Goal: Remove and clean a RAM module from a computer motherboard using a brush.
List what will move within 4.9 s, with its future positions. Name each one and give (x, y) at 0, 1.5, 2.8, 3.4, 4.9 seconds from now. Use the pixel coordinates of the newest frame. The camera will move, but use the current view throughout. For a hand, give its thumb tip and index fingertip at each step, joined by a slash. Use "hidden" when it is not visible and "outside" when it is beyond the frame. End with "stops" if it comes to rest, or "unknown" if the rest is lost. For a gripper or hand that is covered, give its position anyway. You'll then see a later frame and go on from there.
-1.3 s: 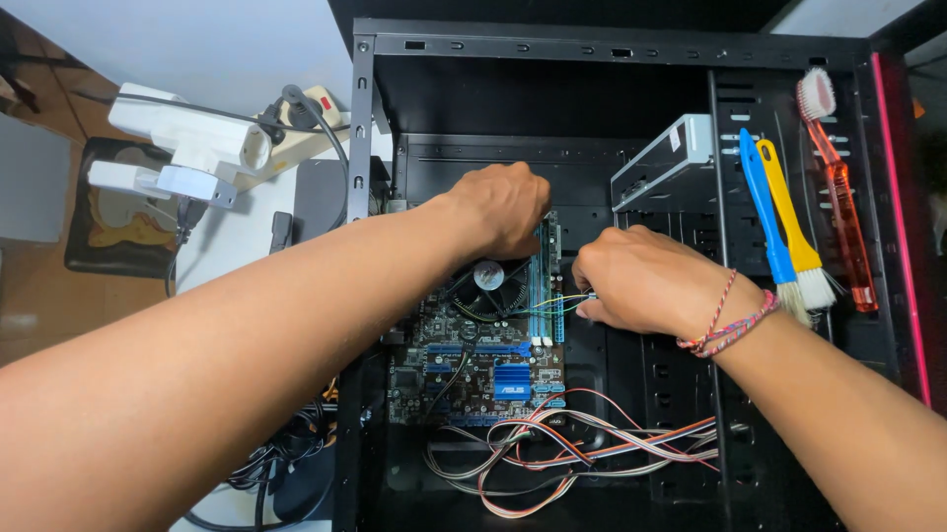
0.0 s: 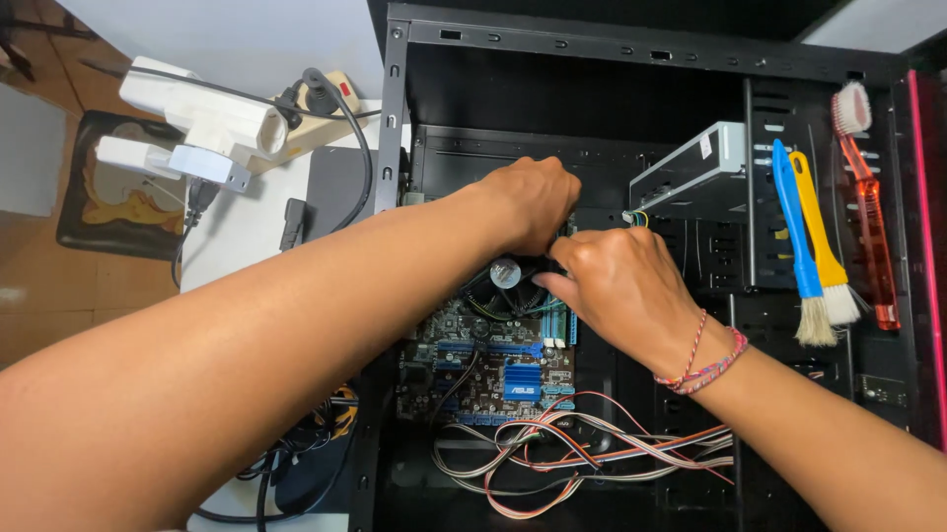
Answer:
thin yellow-green fan cable: (555, 301) (579, 287) (554, 396) (554, 376) (564, 387)
left hand: (543, 243)/(549, 216) (545, 183)/(547, 176) (569, 207)/(576, 200) (576, 224)/(575, 215) (541, 213)/(557, 204)
right hand: (546, 286)/(569, 271) (575, 255)/(575, 234) (559, 394)/(574, 385) (557, 374)/(563, 376) (556, 417)/(560, 360)

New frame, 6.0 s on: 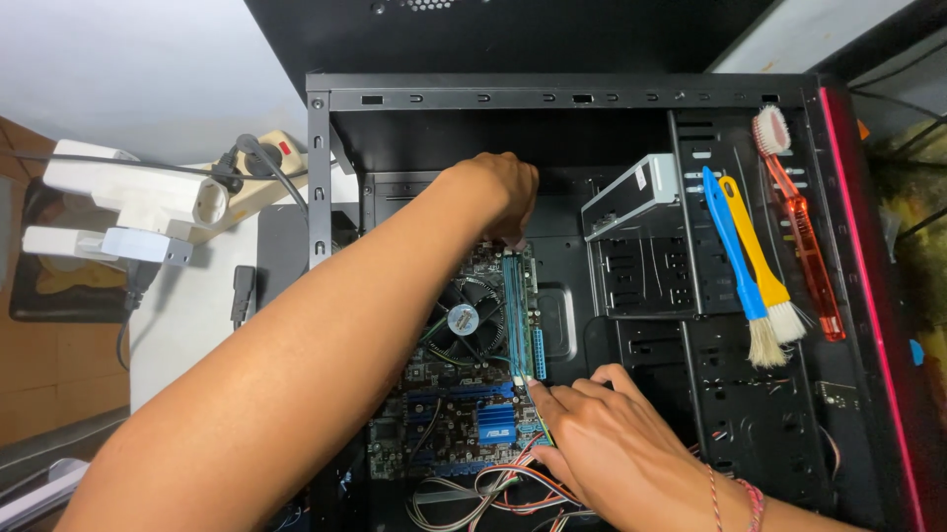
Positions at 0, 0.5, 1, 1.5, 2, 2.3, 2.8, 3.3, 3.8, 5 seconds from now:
left hand: (515, 250)/(509, 224) (509, 243)/(498, 228) (508, 243)/(501, 220) (511, 236)/(505, 223) (510, 234)/(504, 221) (513, 240)/(506, 219) (503, 236)/(503, 210) (509, 233)/(503, 222) (510, 235)/(499, 229) (530, 231)/(509, 224)
right hand: (538, 458)/(533, 382) (539, 463)/(536, 383) (545, 461)/(539, 380) (554, 460)/(544, 379) (559, 474)/(547, 383) (562, 479)/(547, 383) (568, 469)/(547, 383) (573, 473)/(547, 396) (537, 372)/(565, 364) (533, 368)/(563, 374)

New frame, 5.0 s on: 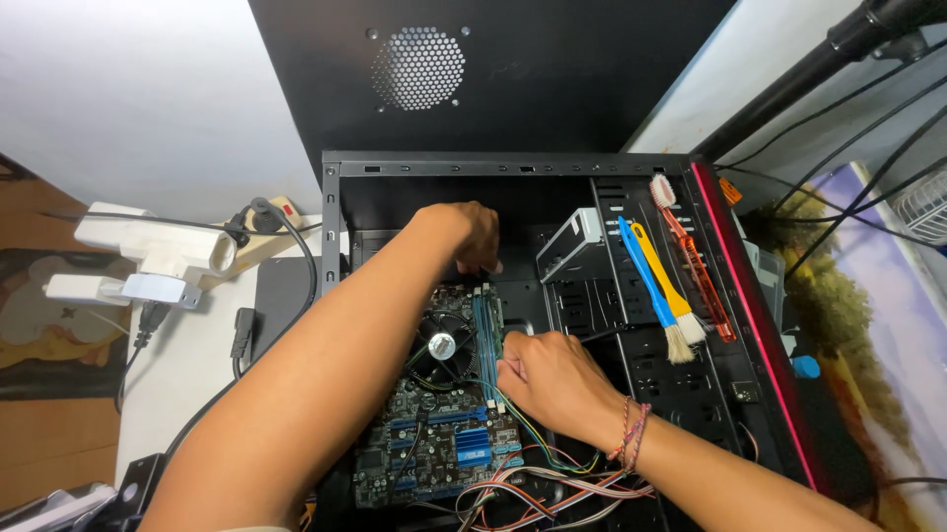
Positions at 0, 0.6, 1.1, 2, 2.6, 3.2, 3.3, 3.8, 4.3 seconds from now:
green RAM module: (496, 337) (509, 322) (508, 304) (506, 296) (504, 294) (526, 284) (533, 282) (557, 279) (571, 304)
left hand: (496, 272)/(479, 269) (499, 266)/(481, 263) (505, 247)/(505, 237) (479, 353)/(494, 332) (506, 382)/(487, 367) (547, 371)/(530, 197) (555, 368)/(537, 196) (582, 369)/(587, 180) (573, 393)/(635, 205)
right hand: (503, 367)/(526, 372) (521, 343)/(544, 353) (523, 326)/(544, 339) (523, 314)/(538, 329) (527, 313)/(543, 326) (562, 305)/(575, 321) (568, 306)/(584, 321) (612, 280)/(621, 297) (622, 275)/(592, 247)

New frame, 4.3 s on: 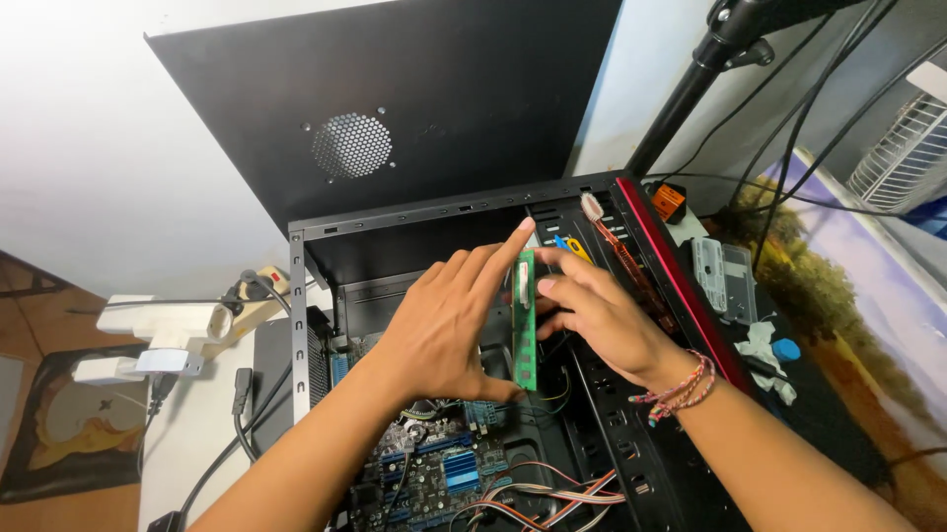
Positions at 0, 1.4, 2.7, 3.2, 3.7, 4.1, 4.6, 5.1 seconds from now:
green RAM module: (525, 319) (514, 301) (512, 315) (512, 312) (509, 317) (511, 323) stops
yellow-handled brush: (579, 253) (579, 253) (602, 270) (604, 261) (587, 260) (560, 278) (541, 293) (535, 299)
left hand: (515, 397)/(522, 220) (524, 337)/(503, 300) (504, 352)/(499, 299) (502, 350)/(499, 299) (501, 355)/(502, 304) (501, 364)/(505, 310) stops
right hand: (548, 283)/(524, 264) (532, 311)/(520, 314) (609, 285)/(619, 284) (615, 273)/(627, 279) (586, 264)/(597, 254) (559, 284)/(566, 268) (512, 320)/(526, 282) (516, 345)/(520, 290)

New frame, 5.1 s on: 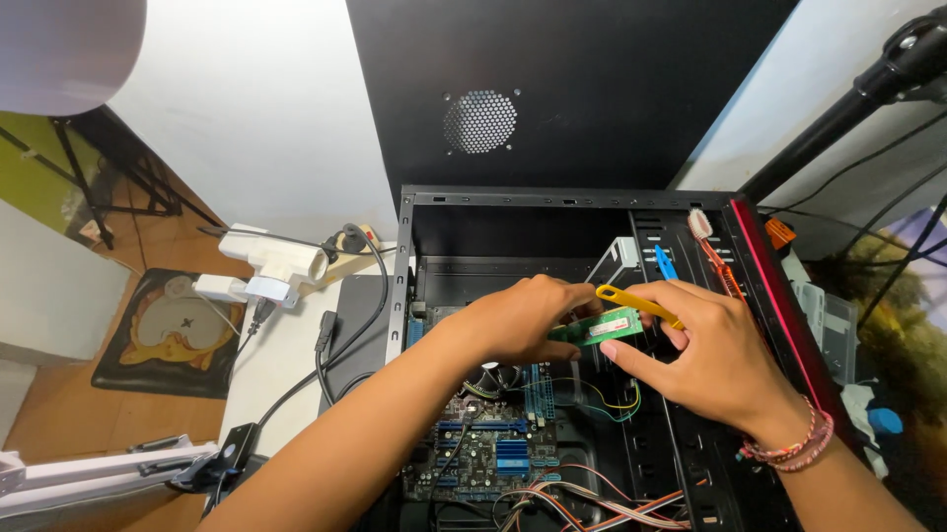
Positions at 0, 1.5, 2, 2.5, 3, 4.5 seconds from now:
yellow-handled brush: (651, 307) (661, 308) (659, 313) (676, 268) (721, 279) (701, 291)
left hand: (575, 361)/(591, 312) (583, 362)/(584, 319) (590, 360)/(594, 315) stops
right hand: (609, 350)/(621, 296) (623, 338)/(638, 306) (620, 338)/(630, 300) (665, 288)/(645, 292) (698, 274)/(689, 273) (676, 286)/(673, 291)

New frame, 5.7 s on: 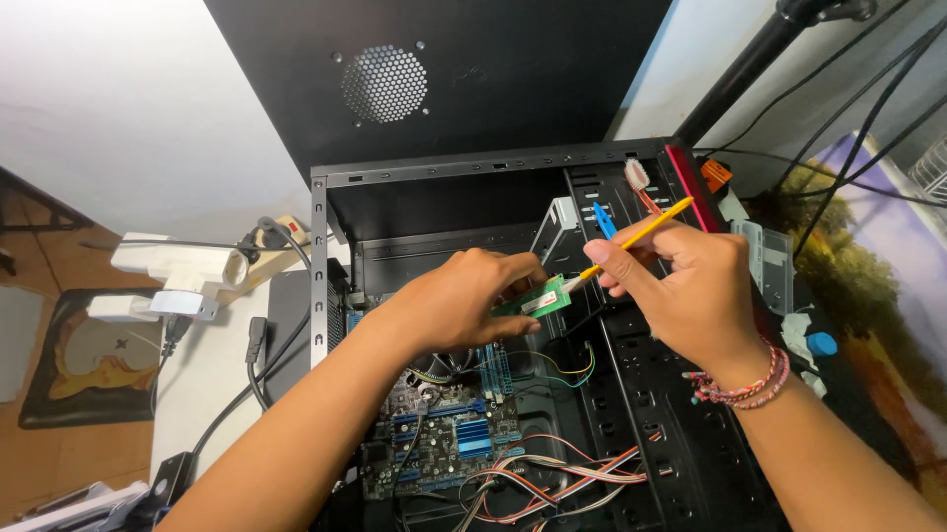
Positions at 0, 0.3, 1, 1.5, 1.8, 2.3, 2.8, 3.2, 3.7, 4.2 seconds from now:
yellow-handled brush: (627, 244) (628, 243) (634, 241) (636, 237) (638, 236) (635, 233) (630, 236) (644, 231) (639, 236) (636, 242)
right hand: (597, 249)/(606, 246) (601, 243)/(611, 244) (604, 242)/(613, 245) (607, 237)/(609, 237) (610, 235)/(610, 235) (608, 235)/(611, 235) (604, 237)/(606, 235) (618, 232)/(613, 231) (612, 235)/(614, 233) (610, 244)/(610, 240)

